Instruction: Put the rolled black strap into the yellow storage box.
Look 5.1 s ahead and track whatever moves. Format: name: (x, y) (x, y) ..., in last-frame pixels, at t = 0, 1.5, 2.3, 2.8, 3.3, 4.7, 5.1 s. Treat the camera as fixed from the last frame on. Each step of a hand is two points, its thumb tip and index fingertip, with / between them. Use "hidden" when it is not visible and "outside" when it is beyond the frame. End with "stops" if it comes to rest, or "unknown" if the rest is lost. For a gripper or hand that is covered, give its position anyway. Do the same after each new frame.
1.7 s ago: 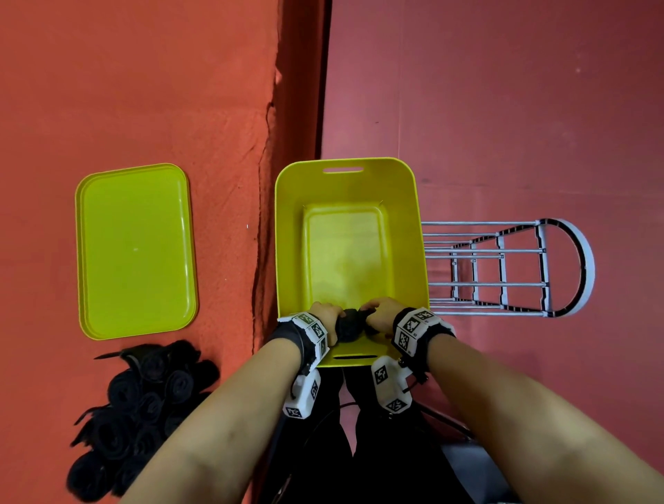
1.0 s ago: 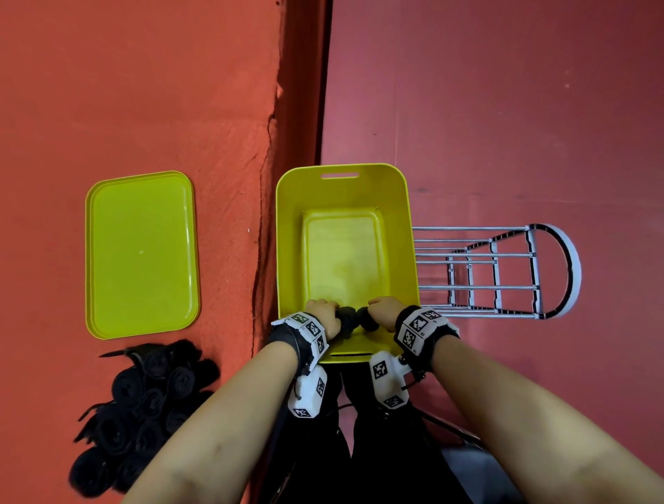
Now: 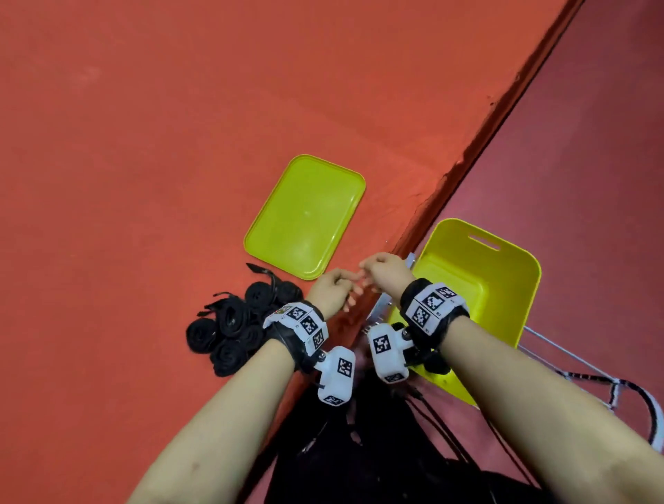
large rolled black strap with loose tail: (259, 295) (274, 301) (270, 303) (264, 304) (265, 293) (254, 313) (251, 315)
large rolled black strap: (232, 314) (248, 317) (246, 317) (249, 316) (242, 310) hidden hidden
left hand: (345, 281)/(357, 280) (236, 319)/(230, 293) (242, 328)/(229, 293) (243, 338)/(234, 291) (237, 322)/(225, 289) (236, 330)/(222, 297) (232, 326)/(224, 296)
right hand: (367, 263)/(360, 267) (248, 319)/(267, 273) (255, 317)/(259, 281) (261, 319)/(255, 285) (248, 305)/(252, 275) (249, 325)/(234, 286) (238, 333)/(226, 289)

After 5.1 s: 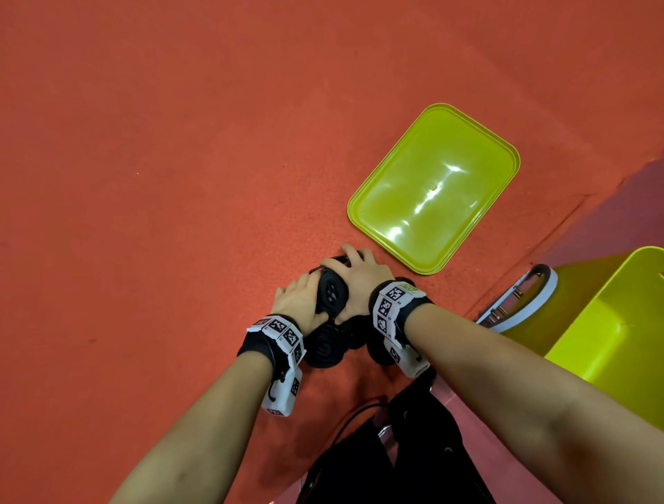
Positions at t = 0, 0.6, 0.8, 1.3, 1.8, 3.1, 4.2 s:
left hand: (327, 312)/(318, 270) (315, 318)/(295, 290) (313, 318)/(295, 290) (336, 322)/(301, 292) (327, 333)/(298, 290) stops
right hand: (336, 324)/(325, 263) (329, 315)/(325, 276) (328, 314)/(325, 274) (328, 310)/(327, 273) (330, 307)/(326, 270) (321, 300)/(332, 271) (323, 291)/(334, 265)

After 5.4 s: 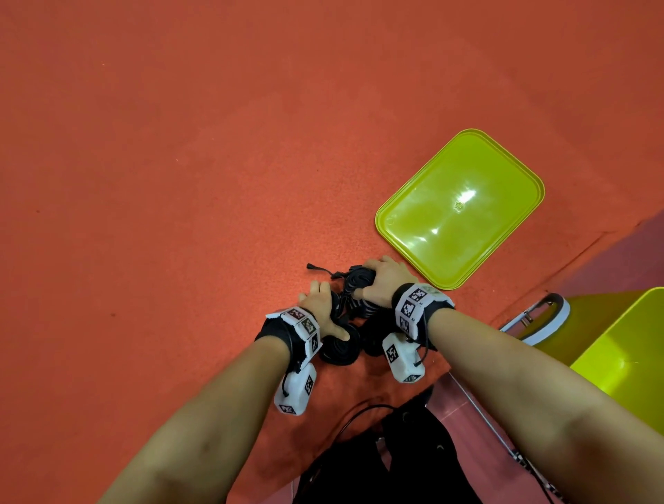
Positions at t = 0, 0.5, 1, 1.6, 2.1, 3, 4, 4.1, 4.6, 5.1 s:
large rolled black strap with loose tail: (359, 282) (353, 282) (352, 283) (352, 283) (343, 275) (400, 243) (614, 396) (585, 385) (532, 352) (524, 361)
large rolled black strap: (338, 308) (320, 302) (320, 302) (319, 304) (308, 303) (406, 361) stops
left hand: (347, 337)/(325, 296) (352, 365)/(334, 287) (366, 370)/(335, 288) (346, 353)/(327, 290) (334, 348)/(319, 288) (363, 327)/(319, 276) (608, 352)/(623, 367) (604, 344)/(620, 359) (581, 351)/(557, 339) (588, 350)/(584, 352)
right hand: (351, 294)/(360, 273) (346, 298)/(362, 271) (347, 302)/(361, 275) (345, 306)/(362, 274) (342, 291)/(351, 259) (392, 248)/(410, 221) (610, 395)/(632, 386) (579, 389)/(599, 378) (524, 360)/(539, 349) (518, 367)/(532, 349)

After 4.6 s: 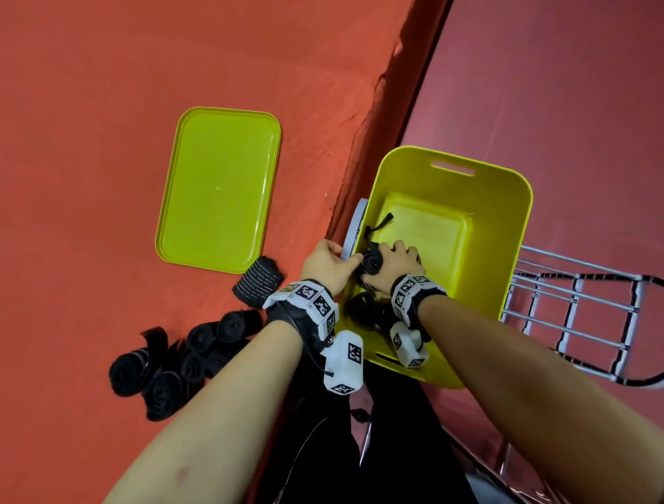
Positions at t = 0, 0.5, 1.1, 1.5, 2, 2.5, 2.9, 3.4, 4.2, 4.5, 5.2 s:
large rolled black strap with loose tail: (370, 263) (372, 274) (368, 274) (364, 279) (368, 279) (371, 270) (369, 268) (367, 282) stops
left hand: (359, 250)/(342, 252) (359, 248)/(351, 255) (358, 249)/(348, 257) (357, 247)/(347, 255) (355, 248)/(348, 254) (355, 248)/(349, 252) (353, 248)/(347, 252) (352, 248)/(347, 253) (358, 247)/(350, 254) (364, 241)/(346, 254) (232, 287)/(233, 297)
right hand: (363, 277)/(381, 255) (361, 287)/(380, 256) (364, 287)/(369, 249) (360, 304)/(363, 257) (375, 307)/(365, 257) (368, 294)/(374, 254) (375, 284)/(359, 252) (361, 288)/(358, 262) (370, 271)/(379, 248) (383, 261)/(387, 239) (314, 192)/(316, 203)

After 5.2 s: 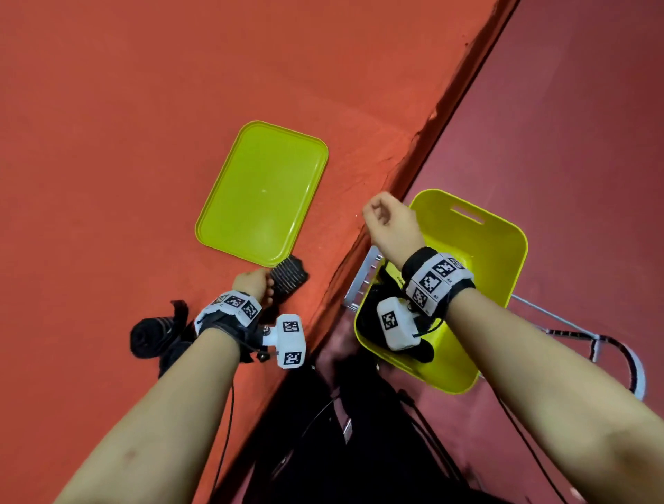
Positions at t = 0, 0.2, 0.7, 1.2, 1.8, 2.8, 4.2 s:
rolled black strap with gray stripes: (287, 275) (287, 275) (280, 279) (284, 282) (290, 260) (385, 282) hidden
left hand: (268, 275)/(271, 283) (230, 287)/(233, 291) (245, 269)/(252, 267) (240, 266)/(244, 269) (282, 241)/(286, 240) (397, 285)/(390, 277) (376, 284)/(367, 282)
right hand: (367, 208)/(367, 217) (301, 243)/(305, 241) (274, 259)/(305, 257) (281, 270)/(298, 260) (290, 253)/(300, 237) (367, 256)/(367, 268) (445, 309)/(459, 295)

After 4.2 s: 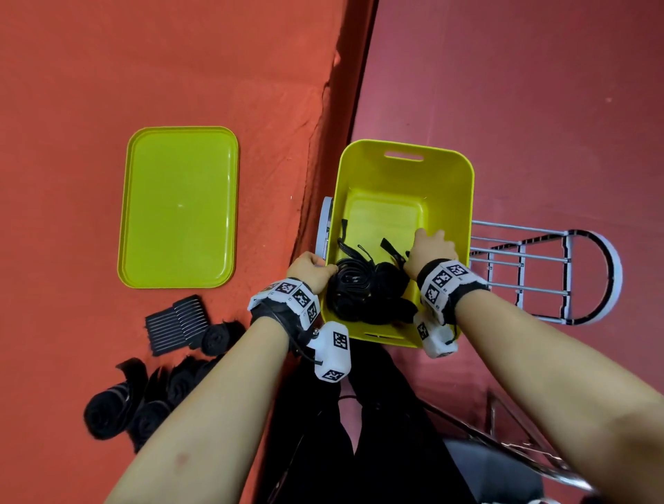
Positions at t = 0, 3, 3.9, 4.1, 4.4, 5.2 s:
rolled black strap with gray stripes: (177, 324) (146, 338) (271, 247) (353, 227) (429, 235) hidden
left hand: (334, 263)/(322, 266) (156, 332)/(152, 340) (274, 247)/(274, 250) (344, 224)/(349, 231) (393, 235)/(398, 242) (359, 244)/(360, 247)
right hand: (413, 262)/(423, 242) (171, 326)/(185, 322) (273, 226)/(288, 221) (341, 229)/(357, 213) (422, 237)/(436, 232) (405, 261)/(410, 259)

